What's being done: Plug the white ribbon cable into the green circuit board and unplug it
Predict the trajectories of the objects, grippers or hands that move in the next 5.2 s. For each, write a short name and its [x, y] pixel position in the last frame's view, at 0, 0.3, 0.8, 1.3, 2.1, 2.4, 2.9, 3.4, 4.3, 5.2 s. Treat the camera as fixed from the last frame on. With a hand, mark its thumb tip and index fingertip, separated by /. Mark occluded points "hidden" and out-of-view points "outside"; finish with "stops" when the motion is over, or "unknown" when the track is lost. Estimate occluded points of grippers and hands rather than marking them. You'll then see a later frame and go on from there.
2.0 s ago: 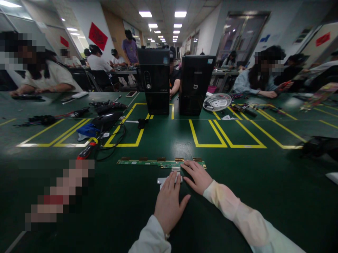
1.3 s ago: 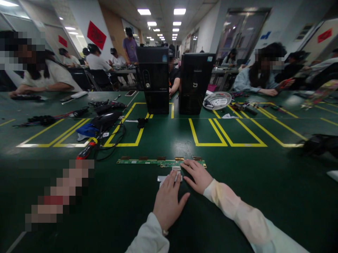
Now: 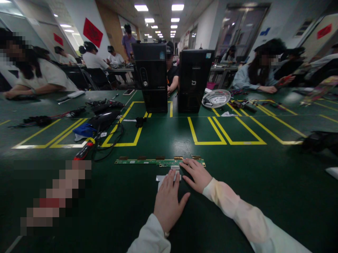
long green circuit board: [160, 162] [161, 161] [161, 161] [161, 161] [161, 160] [159, 162] [158, 164] [166, 166] [278, 167] [291, 160]
white ribbon cable: [160, 182] [159, 182] [159, 181] [159, 177] [162, 187] [165, 187] [165, 187] [172, 188] [260, 169] [272, 159]
left hand: [188, 193]/[179, 174] [188, 192]/[179, 173] [187, 192]/[179, 173] [184, 192]/[179, 172] [145, 187]/[145, 175] [146, 187]/[145, 174] [145, 185]/[145, 173] [142, 186]/[146, 176] [145, 188]/[145, 175] [146, 187]/[144, 174]
right hand: [184, 176]/[179, 164] [184, 176]/[179, 164] [184, 176]/[180, 164] [184, 177]/[180, 164] [186, 177]/[181, 164] [187, 174]/[182, 163] [179, 183]/[172, 170] [188, 187]/[182, 172] [277, 185]/[280, 175] [284, 169]/[291, 167]

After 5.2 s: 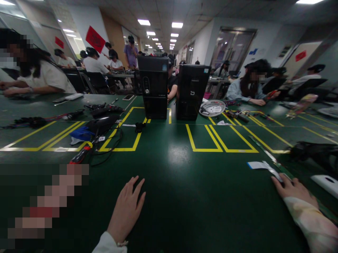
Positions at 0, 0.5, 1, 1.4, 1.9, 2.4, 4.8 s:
white ribbon cable: [264, 167] [265, 172] [241, 173] [183, 196] [150, 200] [150, 204] [150, 204]
left hand: [144, 194]/[143, 180] [144, 194]/[143, 180] [144, 193]/[143, 180] [144, 193]/[144, 180] [139, 189]/[140, 180] [140, 190]/[141, 180] [142, 192]/[140, 180]
right hand: [275, 176]/[281, 175] [275, 176]/[280, 178] [250, 180]/[248, 171] [191, 195]/[184, 184] [160, 203]/[153, 191] [164, 205]/[154, 193] unknown

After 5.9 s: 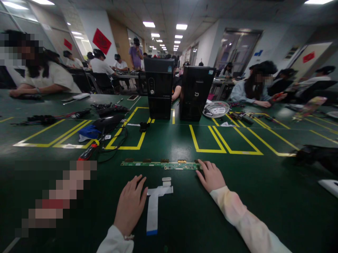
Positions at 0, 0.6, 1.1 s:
right hand: [198, 170]/[198, 161] [186, 172]/[181, 169] [191, 169]/[186, 165]

